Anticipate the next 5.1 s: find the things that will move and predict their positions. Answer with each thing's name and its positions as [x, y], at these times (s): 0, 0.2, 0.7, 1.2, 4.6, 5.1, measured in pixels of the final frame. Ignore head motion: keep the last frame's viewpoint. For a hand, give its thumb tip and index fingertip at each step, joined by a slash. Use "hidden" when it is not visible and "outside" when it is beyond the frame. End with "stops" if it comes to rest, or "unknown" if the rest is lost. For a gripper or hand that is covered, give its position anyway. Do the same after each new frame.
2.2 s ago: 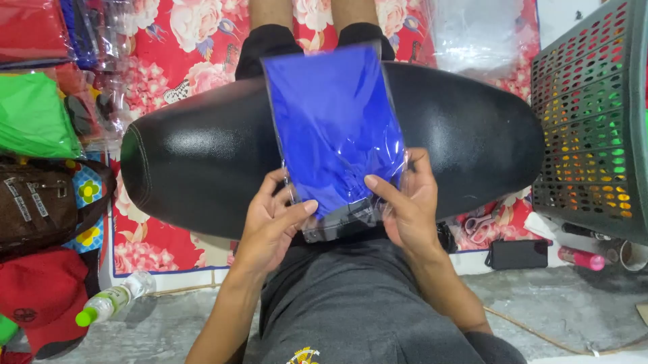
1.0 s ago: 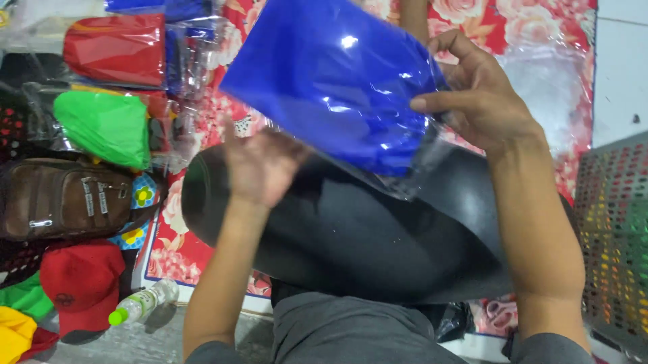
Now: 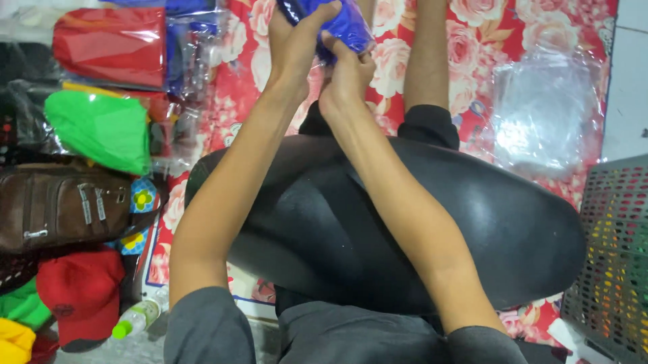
blue cover in clear plastic bag: [332, 22] [340, 13] outside outside hidden hidden
left hand: [328, 11]/outside [312, 6]/outside outside outside unknown
right hand: [331, 39]/[343, 34] [328, 36]/[337, 31] [412, 114]/[425, 98] [413, 114]/[422, 101] outside outside

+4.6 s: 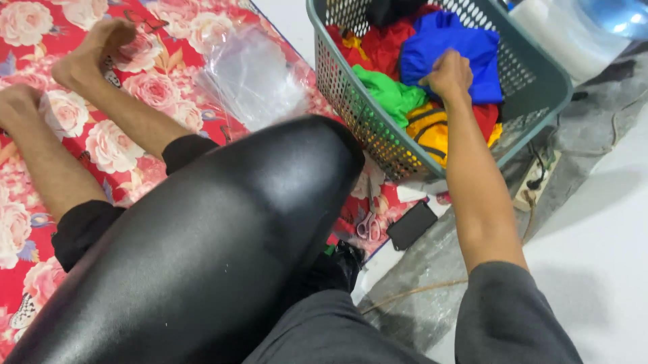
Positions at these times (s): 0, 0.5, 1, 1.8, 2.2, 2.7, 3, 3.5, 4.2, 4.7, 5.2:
blue seat cover with black elastic trim: [456, 59] [488, 55] [376, 112] [152, 327] outside outside outside [176, 337] [152, 343] outside outside
right hand: [426, 81]/[436, 73] [543, 22]/[531, 29] outside [222, 205]/[210, 189] outside/[169, 324] [287, 324]/[251, 290] [308, 269]/[296, 244] [270, 194]/[271, 180] [207, 245]/[201, 239] outside outside

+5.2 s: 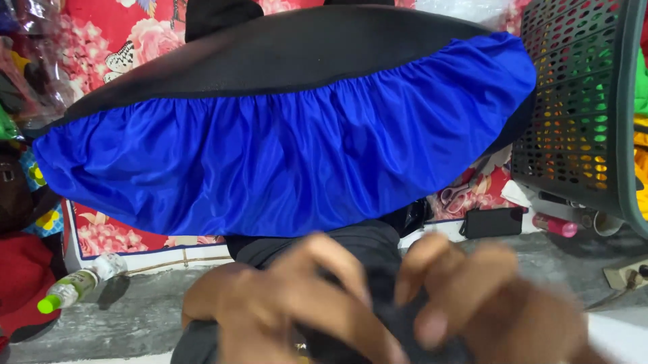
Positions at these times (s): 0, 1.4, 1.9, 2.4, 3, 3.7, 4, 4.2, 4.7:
blue seat cover with black elastic trim: [289, 157] [300, 48] [282, 100] [294, 97] [267, 98] [260, 102] [266, 99] [267, 99] [276, 95]
right hand: [485, 344]/[478, 335] [629, 29]/outside [480, 164]/[497, 128] [346, 144]/[337, 129] [359, 155]/[366, 149] [352, 166]/[347, 166] [356, 160]/[353, 162] [357, 161]/[352, 162] [375, 145]/[379, 151]

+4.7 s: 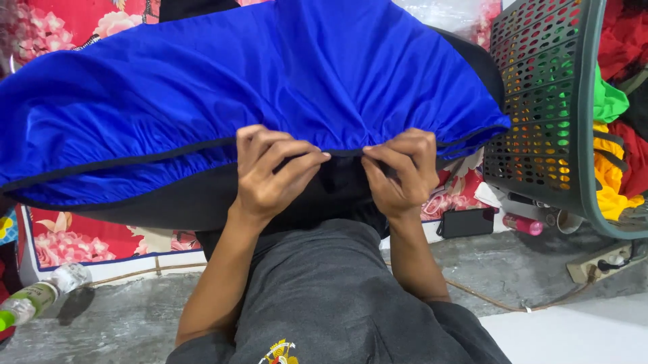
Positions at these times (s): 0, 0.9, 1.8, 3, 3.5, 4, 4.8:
blue seat cover with black elastic trim: [263, 91] [282, 92] [267, 91] [293, 97] [285, 100] [276, 105] [263, 105]
left hand: [322, 143]/[324, 157] [316, 144]/[314, 164] [325, 148]/[327, 156] [318, 164]/[327, 167] [298, 125]/[292, 151] [323, 150]/[319, 151] [256, 154]/[262, 165]
right hand: [361, 142]/[366, 148] [368, 136]/[366, 153] [341, 144]/[342, 147] [421, 138]/[416, 142] [429, 130]/[427, 152] [414, 133]/[406, 136] [399, 155]/[397, 166]

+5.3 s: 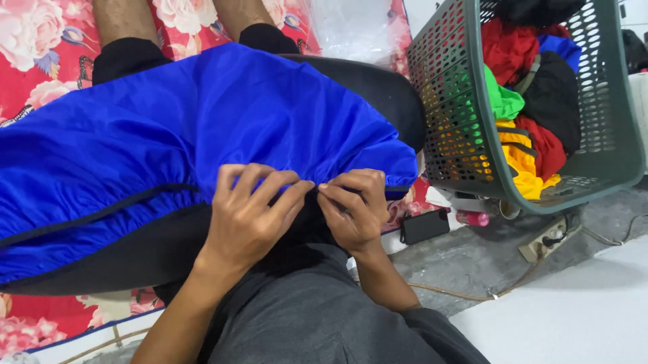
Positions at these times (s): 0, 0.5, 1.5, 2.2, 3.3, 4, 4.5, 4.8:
blue seat cover with black elastic trim: [208, 142] [206, 134] [216, 171] [242, 141] [258, 139] [260, 163] stops
left hand: [296, 187]/[306, 179] [250, 163]/[259, 177] [238, 202]/[232, 229] [246, 182]/[267, 170] [226, 186]/[221, 185] [208, 117]/[200, 115] [190, 112]/[172, 109] [230, 140]/[221, 128]
right hand: [319, 186]/[321, 188] [377, 165]/[374, 175] [384, 186]/[380, 195] [368, 190]/[384, 194] [429, 174]/[440, 173] [442, 106]/[469, 90] [455, 112]/[477, 112] [425, 130]/[442, 120]

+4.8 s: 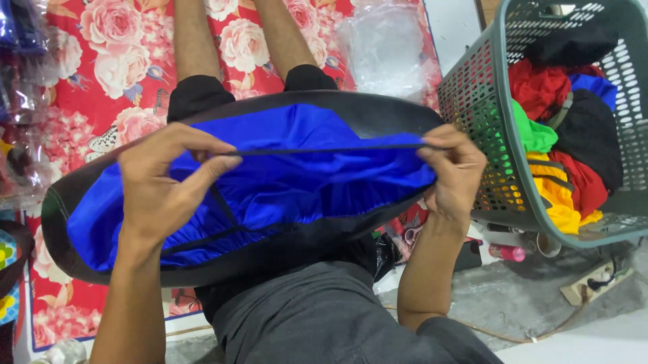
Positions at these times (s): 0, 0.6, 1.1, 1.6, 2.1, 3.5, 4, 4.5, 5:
blue seat cover with black elastic trim: [263, 182] [276, 173] [272, 177] [248, 175] [239, 184] [303, 165] [312, 182] [327, 168] [313, 167]
left hand: [233, 161]/[225, 150] [218, 136]/[229, 145] [244, 168]/[244, 162] [269, 213]/[238, 182] [230, 158]/[221, 158] [153, 187]/[162, 197] [194, 172]/[205, 186] [244, 210]/[240, 203] [242, 219]/[224, 175]
right hand: [418, 154]/[433, 145] [427, 145]/[423, 157] [393, 152]/[401, 136] [325, 157]/[334, 164] [327, 177]/[331, 174] [371, 151]/[376, 158] [368, 147]/[371, 162] [340, 188]/[343, 177] [318, 173]/[321, 181]

